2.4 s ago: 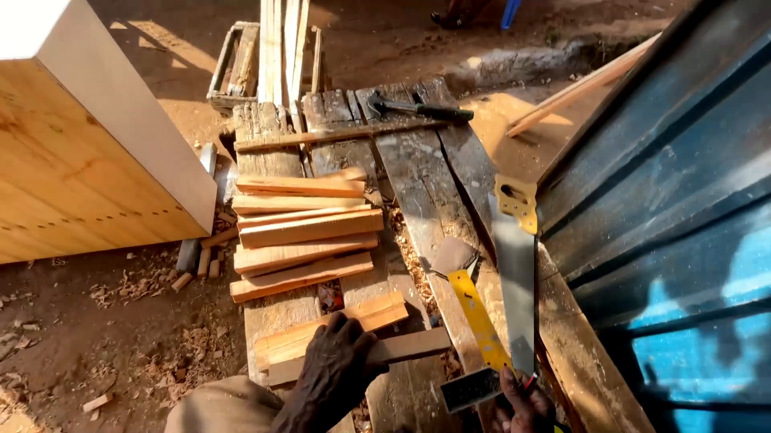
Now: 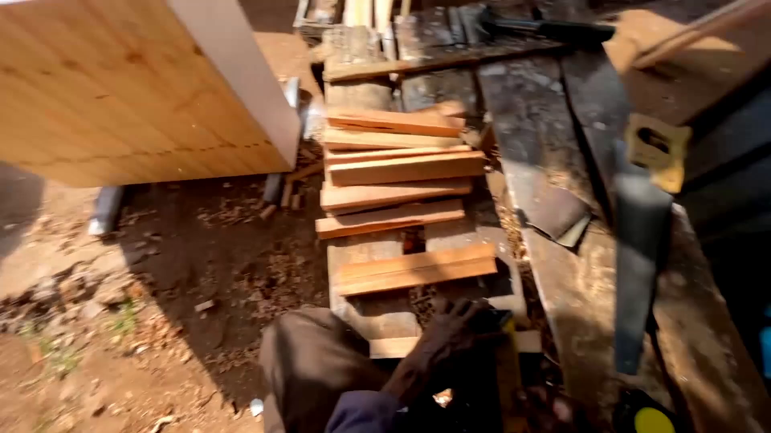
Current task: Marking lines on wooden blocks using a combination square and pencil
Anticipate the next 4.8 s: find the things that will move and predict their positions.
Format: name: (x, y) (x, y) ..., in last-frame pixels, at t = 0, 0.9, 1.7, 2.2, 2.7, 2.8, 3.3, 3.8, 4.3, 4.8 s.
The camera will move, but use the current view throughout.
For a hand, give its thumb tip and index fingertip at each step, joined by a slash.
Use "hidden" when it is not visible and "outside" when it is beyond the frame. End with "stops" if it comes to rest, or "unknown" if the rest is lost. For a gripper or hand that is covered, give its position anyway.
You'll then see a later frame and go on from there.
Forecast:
short wooden block: (455, 345) (487, 338) (490, 338) (491, 338) (493, 340) (492, 340) (492, 339) (490, 339) (481, 340) (481, 340)
yellow square with black handle: (507, 358) (557, 370) stops
red pencil: hidden (599, 411) (600, 411) (601, 410) (601, 412) (599, 410) (600, 409) (640, 400) (590, 323) (604, 361)
left hand: (488, 349)/(506, 333) (537, 353)/(554, 326) (545, 350)/(555, 323) (543, 350)/(556, 326) (542, 352)/(558, 326) (544, 352)/(556, 325) (542, 350)/(555, 325) (544, 348)/(553, 329) (536, 353)/(554, 334) (541, 349)/(556, 331)
right hand: (519, 393)/(516, 404) (563, 393)/(553, 393) (564, 393)/(555, 388) (566, 395)/(556, 389) (565, 395)/(555, 391) (564, 396)/(556, 391) (566, 394)/(556, 391) (663, 383)/(607, 369) (573, 309)/(580, 341) (580, 357)/(577, 334)

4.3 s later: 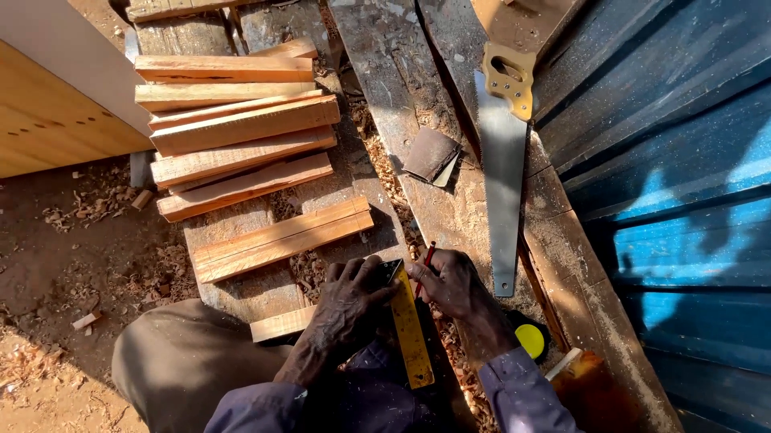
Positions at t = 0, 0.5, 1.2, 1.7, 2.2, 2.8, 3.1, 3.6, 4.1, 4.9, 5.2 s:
short wooden block: (333, 313) (331, 313) (324, 313) (324, 313) (338, 309) stops
yellow square with black handle: (408, 322) (405, 320) (324, 247) (470, 250) (434, 273) (394, 264) stops
red pencil: (424, 269) (437, 302) (496, 282) (541, 295) (482, 320) (429, 308) (431, 309) (433, 309) (431, 309) (442, 309) (477, 304)
left hand: (386, 310)/(397, 288) (387, 305)/(398, 285) (318, 259)/(289, 225) (394, 306)/(383, 276) (355, 311)/(350, 303) (400, 321)/(401, 292) (394, 320)/(402, 289) (399, 322)/(403, 291) (393, 322)/(401, 290) stops
right hand: (408, 260)/(419, 288) (416, 304)/(415, 283) (474, 284)/(454, 305) (512, 299)/(501, 297) (458, 328)/(453, 320) (406, 314)/(401, 307) (405, 314)/(403, 309) (408, 313)/(403, 306) (408, 313)/(403, 307) (424, 310)/(420, 305) (471, 297)/(442, 299)

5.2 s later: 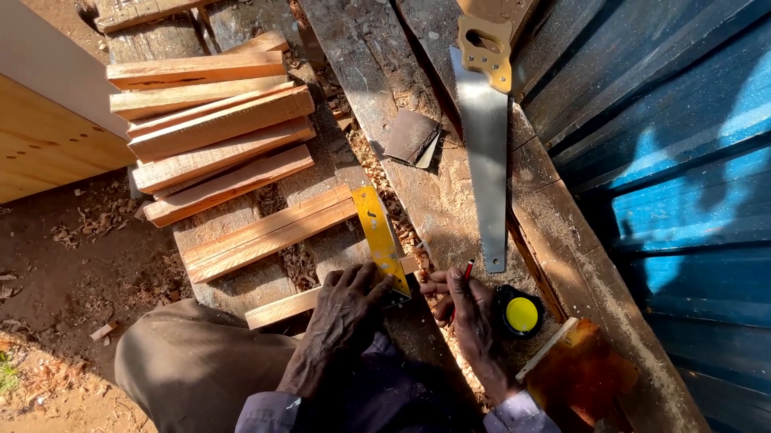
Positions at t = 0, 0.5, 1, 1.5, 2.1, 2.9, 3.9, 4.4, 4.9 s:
yellow square with black handle: (382, 247) (381, 248) (377, 248) (381, 249) (437, 253) (384, 249) stops
red pencil: (464, 280) (441, 267) (429, 296) (440, 300) (476, 298) (424, 290) stops
left hand: (383, 307)/(394, 275) (381, 301)/(391, 276) (375, 300)/(384, 282) (376, 298)/(385, 284) (362, 302)/(348, 302) (394, 306)/(392, 270) (393, 313)/(396, 274) stops
right hand: (457, 273)/(431, 278) (425, 264)/(420, 260) (413, 298)/(410, 285) (428, 295)/(425, 307) (455, 303)/(452, 298) (404, 291)/(402, 286) stops

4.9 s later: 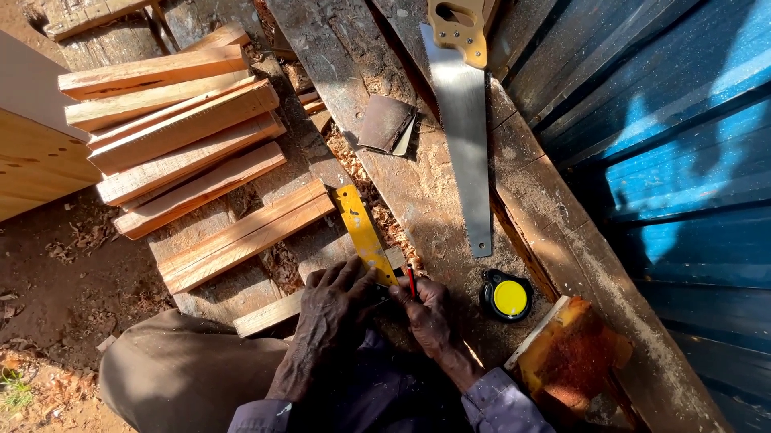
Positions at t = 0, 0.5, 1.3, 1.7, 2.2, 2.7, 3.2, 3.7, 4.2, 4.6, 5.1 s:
short wooden block: (319, 292) (316, 293) (315, 294) (321, 290) (274, 295) (203, 303) (292, 280) (308, 291) (318, 291) (324, 296) (327, 293)
yellow square with black handle: (367, 243) (365, 246) (366, 246) (366, 247) (389, 205) (413, 162) (436, 199) (374, 240) (370, 245) (373, 240) (373, 235)
red pencil: (412, 284) (428, 280) (404, 274) (434, 271) (452, 264) (473, 256) (496, 247) (425, 277) (418, 284) (421, 282) (425, 280)
left hand: (377, 306)/(377, 267) (374, 304)/(374, 270) (368, 298)/(372, 272) (375, 301)/(373, 278) (210, 275)/(176, 262) (169, 287)/(175, 297) (307, 276)/(310, 305) (331, 284)/(331, 264) (350, 280)/(348, 261) (389, 304)/(369, 259) (389, 305)/(391, 268)
right hand: (391, 289)/(388, 283) (425, 264)/(408, 268) (397, 280)/(394, 262) (419, 275)/(416, 292) unknown

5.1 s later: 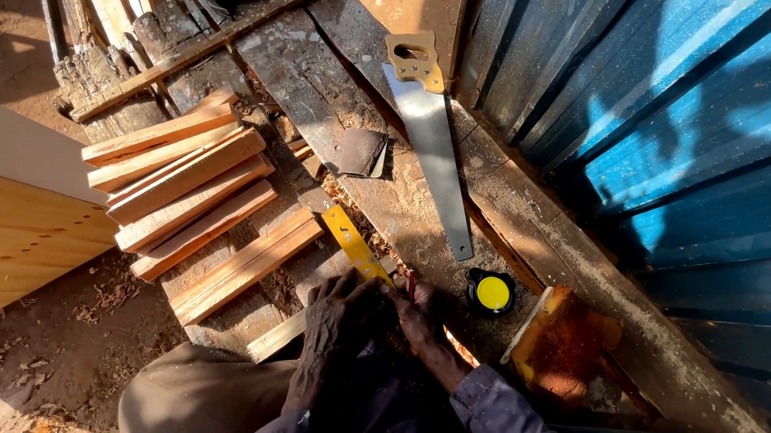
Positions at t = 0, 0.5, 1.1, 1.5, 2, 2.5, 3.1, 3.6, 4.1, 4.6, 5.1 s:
yellow square with black handle: (359, 253) (358, 252) (360, 254) (360, 253) (361, 252) (357, 254) (406, 240) (354, 258) stops
red pencil: (411, 287) (410, 286) (436, 276) (396, 248) (398, 251) (407, 285) (454, 271) (403, 283) stops
left hand: (380, 313)/(379, 279) (381, 311)/(378, 278) (380, 311)/(375, 276) (380, 311)/(377, 275) (379, 305)/(375, 274) (379, 314)/(371, 277) (329, 311)/(325, 301) (362, 299)/(343, 274) (373, 312)/(365, 274) stops
right hand: (380, 284)/(383, 294) (381, 286)/(385, 300) (425, 266)/(410, 277) (379, 247)/(396, 267) (378, 258)/(381, 258) (388, 287)/(391, 291) (434, 283)/(436, 282) (377, 289)/(382, 293) stops

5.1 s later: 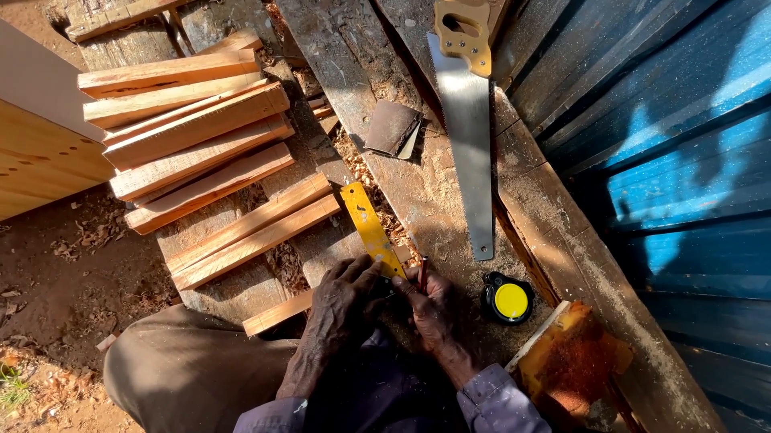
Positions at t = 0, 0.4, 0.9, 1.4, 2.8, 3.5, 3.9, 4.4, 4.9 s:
yellow square with black handle: (375, 238) (373, 237) (374, 238) (373, 236) (374, 240) (401, 231) (426, 231) (369, 239) (369, 240)
red pencil: (423, 274) (423, 274) (420, 275) (421, 275) (426, 261) (445, 273) (469, 277) (411, 282) (410, 281)
left hand: (382, 303)/(386, 265) (381, 302)/(384, 262) (381, 301)/(381, 260) (382, 300)/(380, 259) (385, 290)/(383, 260) (331, 290)/(330, 285) (317, 290)/(316, 286) (380, 307)/(371, 266) (376, 298)/(376, 265)
right hand: (394, 278)/(400, 286) (393, 278)/(395, 285) (391, 279)/(392, 283) (392, 277)/(394, 285) (413, 262)/(409, 251) (424, 277)/(423, 280) (447, 285)/(446, 285) (390, 283)/(388, 289) (386, 281)/(384, 285)

